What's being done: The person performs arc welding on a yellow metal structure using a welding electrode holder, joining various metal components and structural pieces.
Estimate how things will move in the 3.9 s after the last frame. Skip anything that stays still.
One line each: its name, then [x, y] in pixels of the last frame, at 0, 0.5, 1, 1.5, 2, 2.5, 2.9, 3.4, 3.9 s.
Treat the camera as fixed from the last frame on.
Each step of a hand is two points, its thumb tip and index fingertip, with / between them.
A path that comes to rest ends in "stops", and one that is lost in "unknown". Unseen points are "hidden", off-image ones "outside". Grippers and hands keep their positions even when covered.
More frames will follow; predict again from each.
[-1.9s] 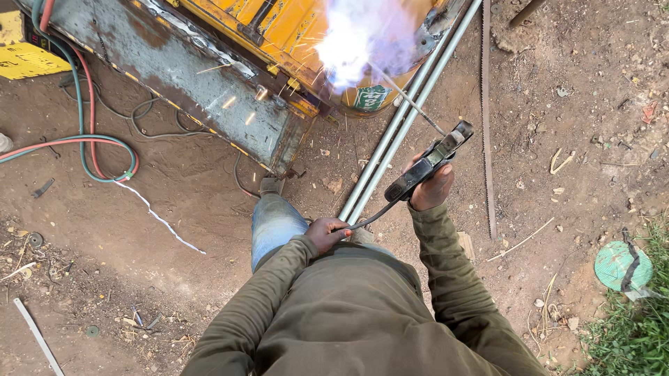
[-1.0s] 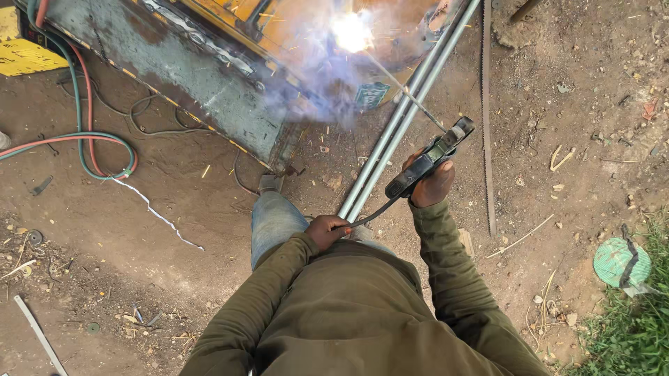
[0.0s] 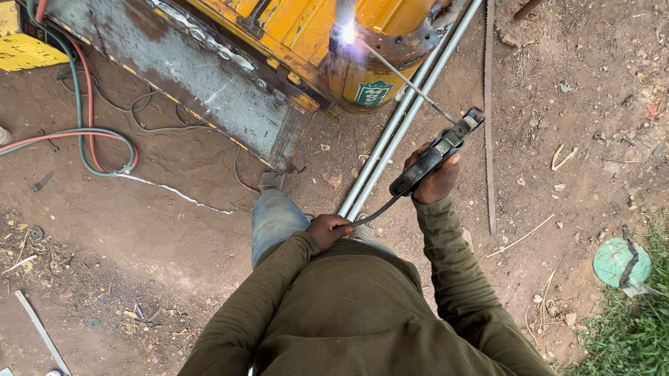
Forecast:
black welding electrode holder with rod: [437, 153] [441, 148] [442, 144] [470, 192] [417, 145] [430, 110] [422, 104] [417, 103] [416, 105]
dark welding cable: [376, 213] [379, 211] [375, 207] [371, 220] [362, 206] [377, 195] stops
left hand: [351, 231]/[351, 230] [353, 229]/[353, 227] [351, 226]/[352, 224] [339, 225]/[339, 224] [337, 218]/[341, 218] [362, 214]/[363, 211] [366, 210]/[368, 206] stops
right hand: [460, 162]/[424, 151] [464, 156]/[428, 145] [466, 152]/[427, 141] [495, 208]/[466, 176] [388, 191]/[408, 130] [407, 156]/[414, 109] [401, 153]/[407, 103] stops

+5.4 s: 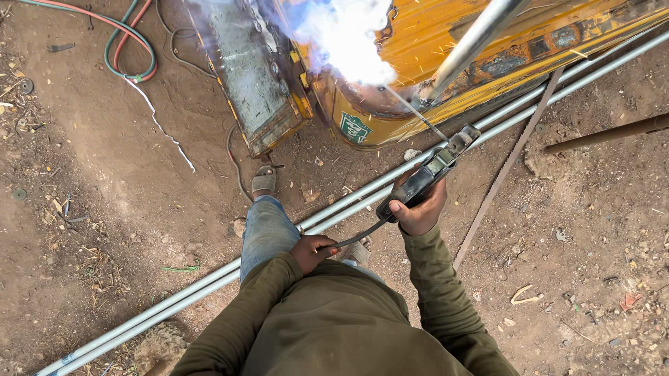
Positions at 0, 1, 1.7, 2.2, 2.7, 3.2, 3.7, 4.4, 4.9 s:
black welding electrode holder with rod: [429, 173] [431, 173] [427, 173] [425, 171] [425, 172] [439, 188] [521, 211] [629, 104] [614, 13]
dark welding cable: [358, 237] [357, 234] [357, 237] [358, 237] [358, 236] [360, 238] [409, 255] [486, 205] [497, 157]
left hand: [336, 252]/[337, 249] [334, 249]/[336, 246] [336, 251]/[337, 249] [336, 251]/[338, 248] [337, 250]/[339, 248] [339, 249]/[342, 246] [382, 259]/[384, 256] [477, 212]/[474, 209] [508, 162]/[503, 159]
right hand: [393, 204]/[419, 168] [393, 200]/[419, 165] [390, 202]/[416, 166] [390, 200]/[416, 163] [390, 199]/[416, 163] [401, 219]/[426, 177] [484, 236]/[509, 197] [603, 139]/[606, 97] [612, 77]/[593, 18]

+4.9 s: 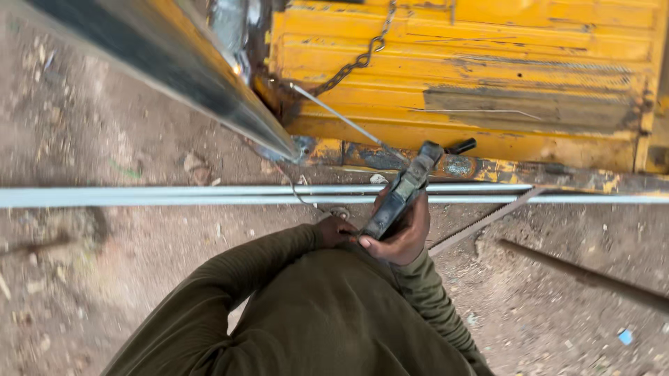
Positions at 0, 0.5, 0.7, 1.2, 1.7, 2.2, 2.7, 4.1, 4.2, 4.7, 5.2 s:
black welding electrode holder with rod: [402, 190] [444, 58] outside [391, 27] [377, 23] [373, 25] [370, 28] [375, 21] [376, 21] outside [375, 10]
dark welding cable: [353, 233] [386, 202] [405, 184] [395, 139] [409, 116] [414, 109] [413, 107] stops
left hand: [356, 243]/[358, 237] [367, 228]/[367, 227] [358, 219]/[359, 217] [382, 199]/[380, 186] [411, 176]/[407, 163] [416, 169]/[413, 155] [417, 166]/[413, 154] [415, 165]/[408, 149] [416, 164]/[409, 148] [414, 160]/[409, 141] [416, 160]/[410, 141]
right hand: [362, 238]/[397, 183] [409, 162]/[449, 46] [420, 90]/outside [405, 33]/outside [392, 30]/outside [390, 32]/outside [386, 36]/outside [393, 26]/outside [394, 22]/outside outside [391, 16]/outside

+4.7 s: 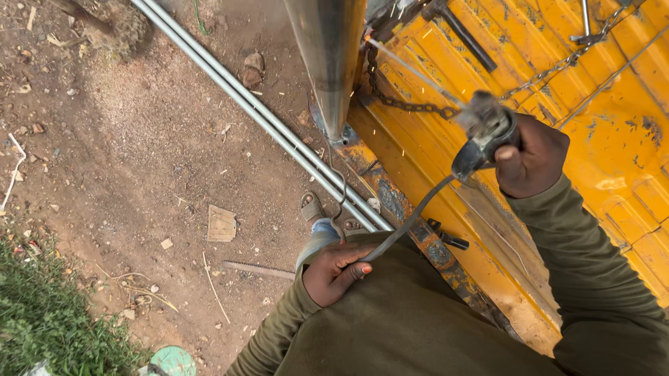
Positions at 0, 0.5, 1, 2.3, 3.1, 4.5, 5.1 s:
black welding electrode holder with rod: [485, 131] [455, 134] [454, 132] [457, 134] [465, 130] [448, 139] [455, 148]
right hand: [502, 143]/[500, 128] [459, 154]/[477, 123] [459, 154]/[477, 121] [463, 153]/[483, 120] [472, 146]/[484, 117] [451, 159]/[473, 124] [460, 167]/[479, 131]

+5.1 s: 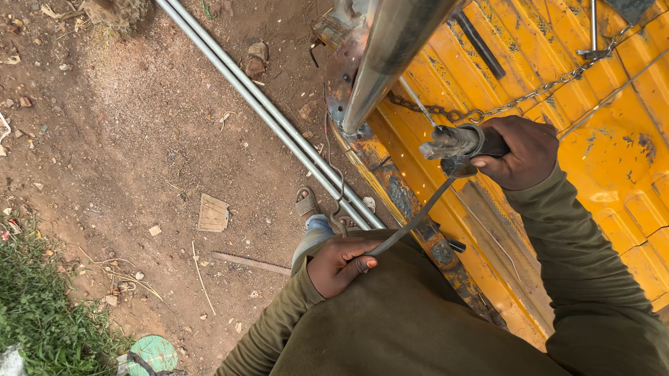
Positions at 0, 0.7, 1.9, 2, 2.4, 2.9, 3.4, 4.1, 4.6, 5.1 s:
black welding electrode holder with rod: [461, 145] [456, 136] [472, 127] [468, 129] [470, 128] [482, 131] [492, 116] [484, 115] [482, 115] [495, 108]
dark welding cable: [415, 219] [420, 218] [420, 218] [421, 218] [424, 220] [424, 220] [428, 215] stops
right hand: [466, 165]/[484, 130] [460, 155]/[479, 121] [481, 144]/[495, 121] [479, 147]/[493, 121] [479, 147]/[496, 121] [488, 144]/[498, 118] [507, 127]/[503, 119] [496, 129]/[500, 112] [495, 129]/[499, 114] [510, 120]/[509, 123]

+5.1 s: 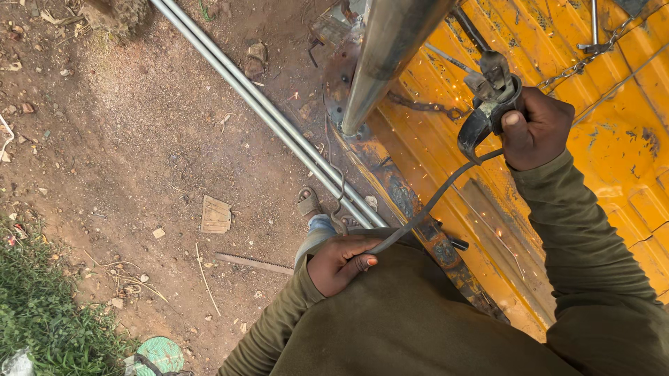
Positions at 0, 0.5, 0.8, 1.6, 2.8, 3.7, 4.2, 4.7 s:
black welding electrode holder with rod: [493, 101] [485, 104] [483, 104] [492, 96] [528, 78] [506, 78] [514, 79] [509, 81]
right hand: [509, 114]/[508, 117] [498, 116]/[503, 122] [496, 117]/[499, 115] [509, 107]/[502, 111] [555, 84]/[519, 85] [486, 124]/[492, 78] [493, 119]/[498, 79] [491, 122]/[497, 82]

